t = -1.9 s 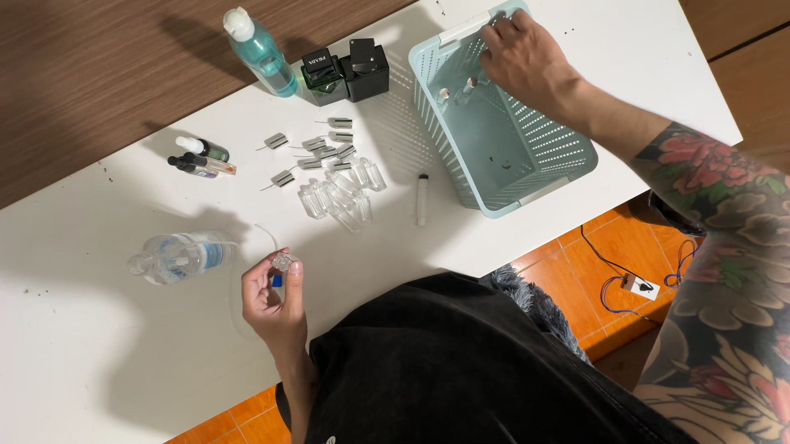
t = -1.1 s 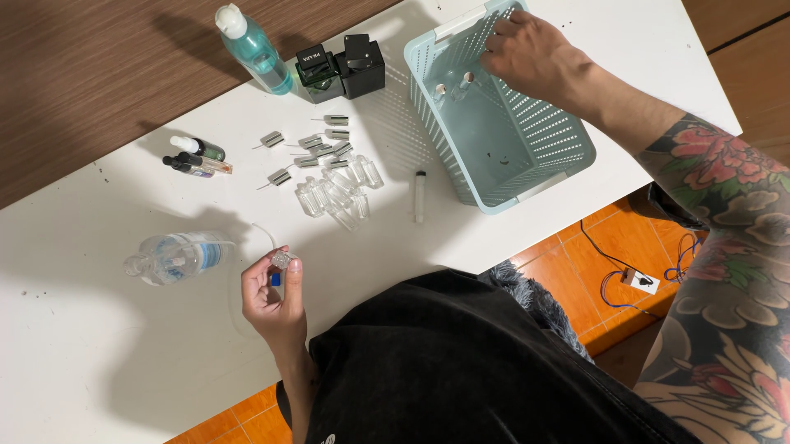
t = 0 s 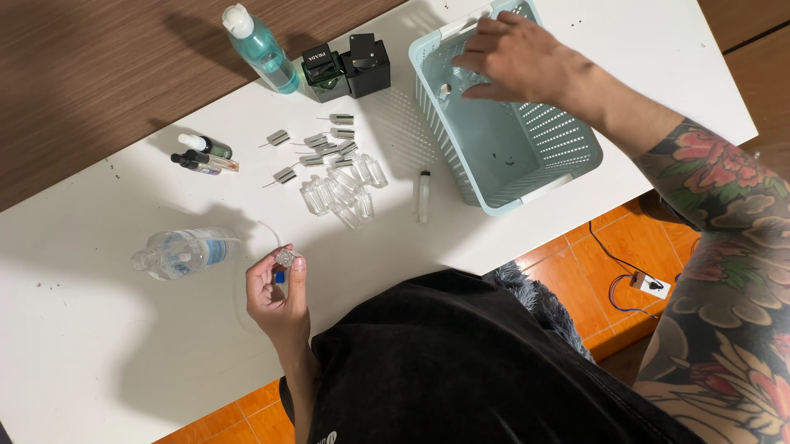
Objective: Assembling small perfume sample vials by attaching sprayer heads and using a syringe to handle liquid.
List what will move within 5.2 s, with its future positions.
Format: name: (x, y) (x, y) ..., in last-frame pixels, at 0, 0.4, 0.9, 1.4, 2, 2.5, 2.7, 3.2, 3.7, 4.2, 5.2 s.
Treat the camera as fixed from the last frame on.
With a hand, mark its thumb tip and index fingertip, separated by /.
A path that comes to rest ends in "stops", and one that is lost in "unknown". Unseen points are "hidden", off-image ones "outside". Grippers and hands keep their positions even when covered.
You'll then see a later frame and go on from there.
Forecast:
small clear glass vial: (285, 258) (284, 259) (277, 260) (286, 260) (280, 265) (290, 244) (299, 238) (309, 244) (320, 244) (317, 250) (325, 248)
silver sprayer head: (341, 118) (341, 118) (341, 118) (341, 118) (342, 121) (320, 172) (316, 211) (289, 244) (311, 244) (327, 242) (336, 241)
left hand: (297, 261)/(279, 256) (294, 263)/(277, 255) (287, 263)/(271, 256) (301, 264)/(280, 257) (295, 270)/(276, 263) (303, 250)/(281, 238) (310, 244)/(291, 231) (324, 246)/(305, 233) (336, 247)/(319, 233) (339, 249)/(321, 238) (341, 248)/(324, 241)
right hand: (465, 98)/(457, 62) (449, 95)/(445, 86) (458, 88)/(457, 57) (361, 162)/(352, 150) (346, 129)/(342, 118) (327, 170)/(310, 158) (322, 212)/(305, 193) (300, 252)/(290, 248) (309, 258)/(297, 239) (323, 251)/(304, 244) (317, 258)/(313, 240)

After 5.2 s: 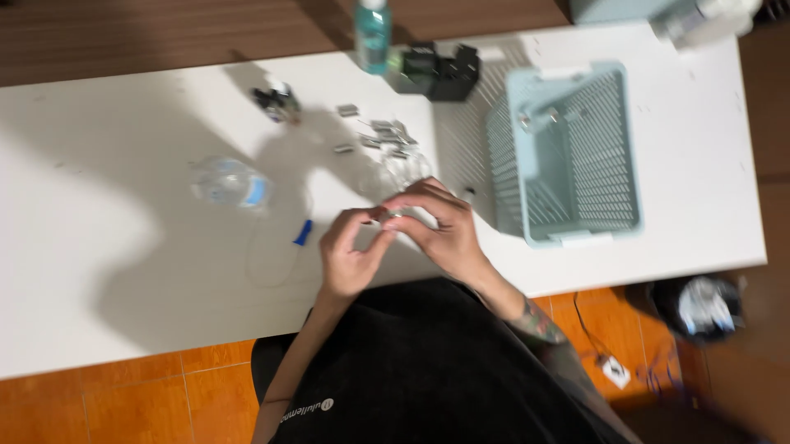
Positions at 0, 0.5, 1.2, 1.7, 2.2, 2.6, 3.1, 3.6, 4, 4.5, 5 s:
small clear glass vial: (384, 217) (461, 239) (533, 147) (530, 149) stops
silver sprayer head: (395, 215) (483, 237) (540, 143) (536, 146) (527, 147) stops
plastic syringe: (468, 196) (468, 196) (468, 196) (468, 196) (468, 196) (468, 196) (457, 204) (434, 204) (425, 208) (415, 212) (414, 211)
clear tube with blue clamp: (304, 232) (304, 232) (304, 232) (304, 232) (301, 231) (303, 230) (297, 222) (307, 217) (364, 206) (381, 209) (381, 212)
left hand: (391, 225)/(381, 212) (420, 252)/(392, 201) (334, 223)/(329, 206) (340, 219)/(335, 202) (322, 228)/(310, 213) (318, 224)/(303, 224) (302, 222)/(308, 207) (302, 212)/(321, 209) (348, 216)/(362, 210) (362, 214)/(378, 205) (368, 219)/(373, 208)
right hand: (382, 223)/(385, 205) (473, 247)/(462, 233) (532, 149)/(531, 140) (523, 156)/(525, 140) (547, 208)/(550, 187) (436, 232)/(446, 202) (444, 225)/(450, 207) (452, 218)/(433, 195) (418, 216)/(418, 197) (410, 217)/(406, 201) (412, 216)/(404, 202)

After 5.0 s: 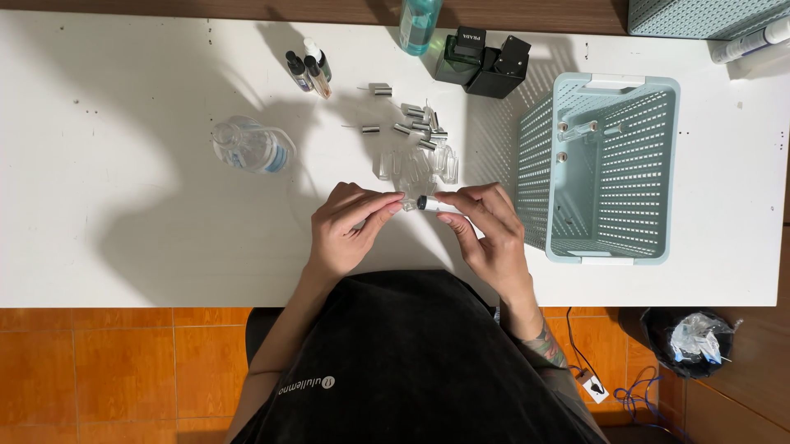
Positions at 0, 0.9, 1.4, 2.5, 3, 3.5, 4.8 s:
plastic syringe: (446, 206) (446, 213) (445, 215) (484, 208) (500, 202) (503, 205) (506, 207)
clear tube with blue clamp: (405, 201) (410, 209) (410, 212) (383, 234) (387, 219) (392, 222) (380, 207)
left hand: (394, 206)/(402, 197) (399, 213)/(408, 206) (398, 214)/(409, 208) (413, 236)/(415, 221) (396, 225)/(398, 211) (400, 227)/(401, 215) (367, 211)/(378, 186)
right hand: (441, 210)/(436, 196) (442, 217)/(437, 204) (443, 215)/(436, 205) (479, 214)/(476, 196) (497, 207)/(496, 189) (501, 212)/(501, 192) (503, 212)/(504, 192)

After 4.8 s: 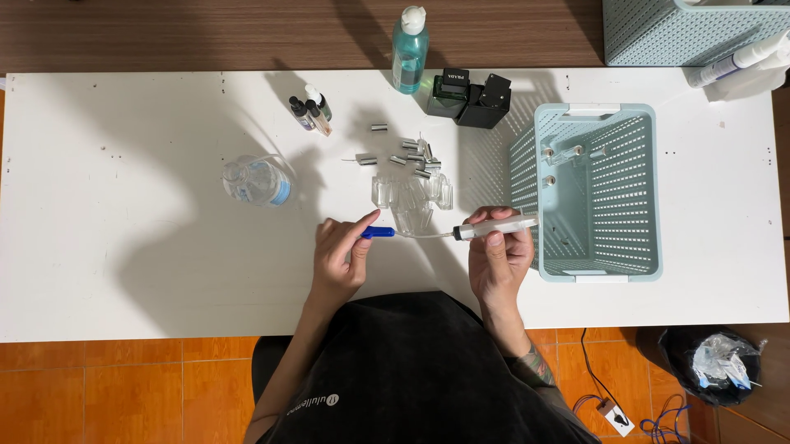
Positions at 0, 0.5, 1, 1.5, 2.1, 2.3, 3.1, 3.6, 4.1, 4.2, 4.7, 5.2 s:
plastic syringe: (496, 227) (492, 230) (494, 224) (496, 219) (469, 219) (460, 227) (408, 243) (387, 241) (371, 242) stops
clear tube with blue clamp: (378, 232) (379, 232) (385, 238) (386, 226) (374, 221) (363, 220) (338, 207) (325, 188) (322, 185) stops
left hand: (365, 236)/(375, 212) (363, 232)/(371, 215) (375, 238)/(368, 232) (380, 240)/(370, 212) (363, 239)/(363, 232) (340, 218)/(332, 221) (382, 234)/(400, 225) (360, 233)/(383, 208) (336, 227)/(371, 225) (333, 228)/(367, 225) (335, 226)/(367, 225) (333, 221)/(366, 220)
right hand: (493, 232)/(494, 214) (491, 235)/(491, 219) (493, 230)/(495, 215) (492, 223)/(501, 207) (462, 219)/(489, 209) (452, 230)/(480, 219) (402, 258)/(415, 239) (398, 264)/(399, 265) (388, 262)/(396, 276) stops

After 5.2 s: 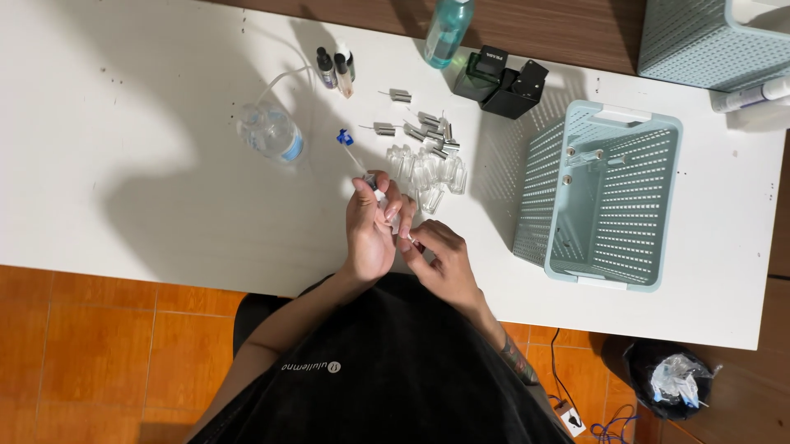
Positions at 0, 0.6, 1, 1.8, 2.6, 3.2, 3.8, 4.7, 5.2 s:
plastic syringe: (388, 207) (387, 211) (388, 211) (391, 209) (451, 204) (473, 201) (490, 207) (471, 221) (415, 217)
clear tube with blue clamp: (344, 138) (342, 134) (342, 131) (344, 128) (365, 164) (409, 213) (429, 224) (364, 213) (384, 215)
left hand: (351, 183)/(384, 188) (346, 178)/(378, 184) (344, 173)/(376, 181) (344, 167)/(378, 174) (402, 194)/(427, 175) (422, 219)/(422, 207) (431, 227)/(435, 226) (383, 198)/(400, 209) (372, 187)/(396, 196)
right hand: (399, 238)/(408, 251) (400, 240)/(408, 254) (402, 243)/(408, 255) (406, 242)/(411, 254) (436, 209)/(439, 195) (473, 208)/(460, 190) (493, 212)/(482, 201) (429, 219)/(447, 204) (383, 224)/(396, 221)

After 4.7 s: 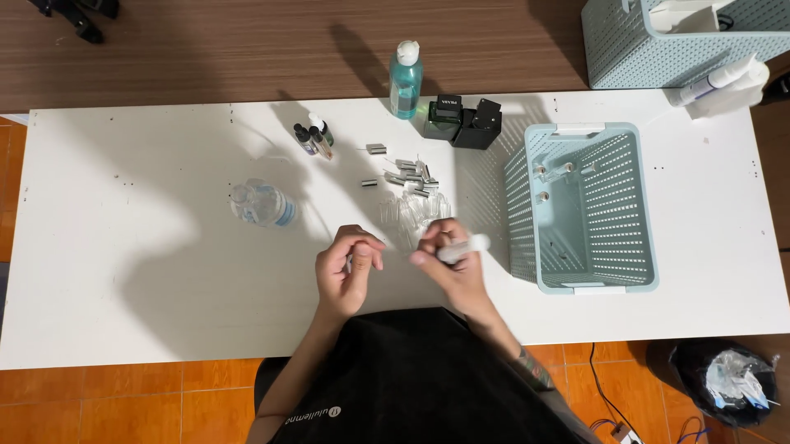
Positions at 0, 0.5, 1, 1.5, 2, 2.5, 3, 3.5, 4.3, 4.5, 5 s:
plastic syringe: (454, 250) (403, 256) (420, 253) (424, 263) (424, 258) (420, 261) (426, 255) (429, 255) (477, 228) (482, 233) (487, 241)
clear tube with blue clamp: (349, 261) (371, 259) (387, 254) (387, 249) (384, 250) (380, 253) (389, 250) (397, 252) (279, 262) (317, 229) (345, 254)
left hand: (364, 244)/(383, 251) (352, 236)/(376, 241) (382, 244)/(395, 238) (370, 233)/(383, 225) (368, 231)/(378, 221) (355, 223)/(368, 218) (384, 238)/(392, 226) (392, 246)/(399, 236) (309, 261)/(317, 255) (342, 249)/(344, 231) (370, 257)/(353, 234)
right hand: (415, 255)/(429, 238) (375, 267)/(386, 262) (389, 256)/(386, 247) (383, 265)/(383, 248) (389, 264)/(387, 249) (387, 269)/(386, 255) (389, 261)/(389, 252) (393, 257)/(404, 255) (479, 230)/(459, 226) (477, 236)/(463, 227) (468, 243)/(471, 231)

